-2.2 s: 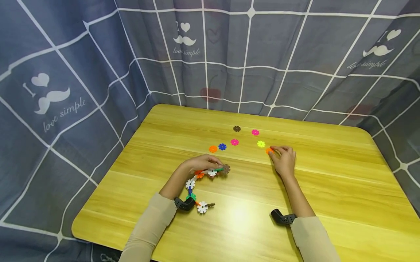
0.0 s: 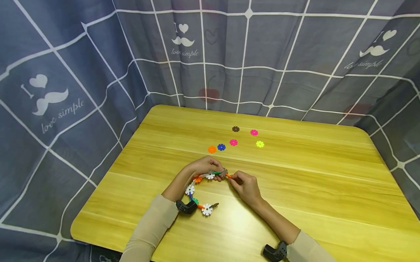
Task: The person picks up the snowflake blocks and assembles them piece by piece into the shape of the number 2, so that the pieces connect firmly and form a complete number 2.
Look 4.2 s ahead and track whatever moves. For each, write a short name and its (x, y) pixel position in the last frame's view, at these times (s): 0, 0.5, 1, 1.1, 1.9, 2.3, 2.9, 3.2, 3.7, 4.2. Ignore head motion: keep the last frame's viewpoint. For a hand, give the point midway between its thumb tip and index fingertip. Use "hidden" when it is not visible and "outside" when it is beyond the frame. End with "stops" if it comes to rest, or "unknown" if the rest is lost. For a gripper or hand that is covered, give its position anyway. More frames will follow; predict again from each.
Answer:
multicolored snowflake block chain: (198, 180) (197, 180) (198, 181) (198, 180) (202, 182) (201, 182) (201, 181) (201, 177) (206, 158) (214, 159)
orange snowflake block: (229, 176) (228, 177) (229, 173) (229, 173) (233, 171) (232, 172) (232, 170) (233, 173) (234, 176) (229, 191)
left hand: (222, 174) (221, 175) (222, 171) (221, 171) (225, 169) (225, 170) (225, 166) (221, 166) (209, 163) (215, 163)
right hand: (229, 181) (229, 182) (229, 178) (229, 176) (233, 174) (232, 176) (231, 174) (233, 176) (236, 175) (225, 176)

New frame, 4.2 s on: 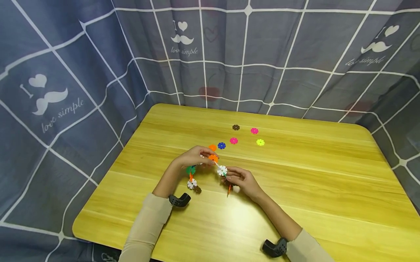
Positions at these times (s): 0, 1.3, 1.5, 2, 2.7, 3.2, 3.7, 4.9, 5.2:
multicolored snowflake block chain: (213, 158) (218, 156) (223, 152) (225, 154) (225, 158) (224, 167) (220, 171) (219, 178) (219, 177)
orange snowflake block: (229, 190) (237, 186) (239, 183) (234, 188) (236, 191) (240, 198) (246, 202) (248, 199) (248, 198)
left hand: (215, 162) (210, 152) (210, 156) (211, 152) (220, 157) (224, 166) (219, 170) (220, 177) (220, 175)
right hand: (225, 174) (230, 169) (233, 167) (232, 170) (230, 171) (226, 173) (225, 179) stops

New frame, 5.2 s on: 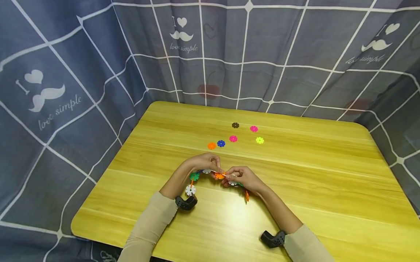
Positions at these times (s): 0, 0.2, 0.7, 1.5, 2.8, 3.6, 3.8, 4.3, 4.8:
multicolored snowflake block chain: (219, 175) (219, 177) (213, 170) (209, 173) (210, 174) (210, 173) (212, 173) (213, 172) (216, 172)
orange snowflake block: (247, 196) (248, 196) (244, 185) (241, 184) (239, 188) (245, 187) stops

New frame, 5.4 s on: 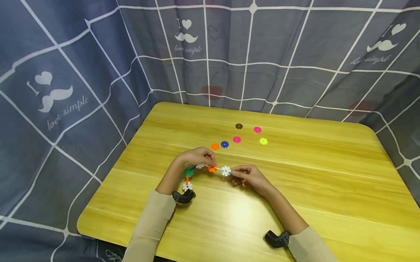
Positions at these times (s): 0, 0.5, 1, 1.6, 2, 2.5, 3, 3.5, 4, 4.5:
multicolored snowflake block chain: (213, 169) (211, 174) (199, 167) (213, 169) (213, 170) (213, 171) (216, 165) (222, 166) (225, 172) (202, 162)
orange snowflake block: (243, 183) (241, 190) (256, 186) (237, 185) (239, 185) (239, 186) (242, 182) (241, 188) (243, 198) (243, 200)
left hand: (215, 167) (224, 177) (213, 164) (225, 165) (226, 166) (226, 168) (224, 158) (221, 166) (225, 171) unknown
right hand: (230, 174) (227, 181) (240, 175) (231, 171) (231, 171) (230, 173) (233, 168) (234, 167) (229, 176) (231, 175)

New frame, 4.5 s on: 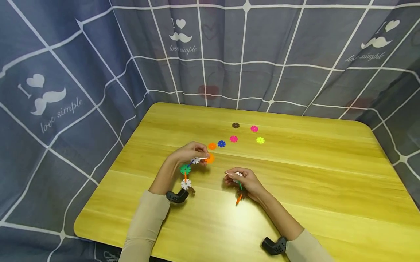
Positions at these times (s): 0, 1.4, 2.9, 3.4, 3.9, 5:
multicolored snowflake block chain: (198, 162) (224, 168) (213, 164) (211, 171) (211, 169) (199, 164)
orange snowflake block: (239, 199) (237, 196) (236, 182) (234, 187) (237, 187) (242, 188)

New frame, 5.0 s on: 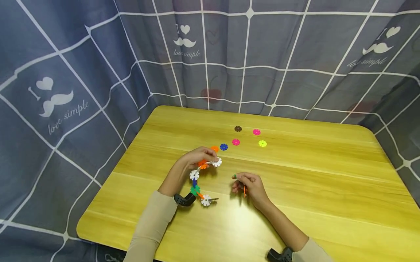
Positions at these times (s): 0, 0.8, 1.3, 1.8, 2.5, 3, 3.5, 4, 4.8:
multicolored snowflake block chain: (202, 166) (210, 172) (211, 172) (213, 171) (236, 145) (231, 149) (231, 150) (232, 153) (230, 154)
orange snowflake block: (245, 191) (246, 189) hidden hidden (247, 177) (240, 182) (241, 183) (240, 186) (239, 186)
left hand: (218, 160) (223, 172) (225, 173) (227, 170) (218, 152) (211, 150) (211, 150) (211, 154) (211, 158)
right hand: (234, 177) (230, 176) (229, 176) (231, 174) (245, 164) (243, 166) (244, 166) (242, 167) (237, 171)

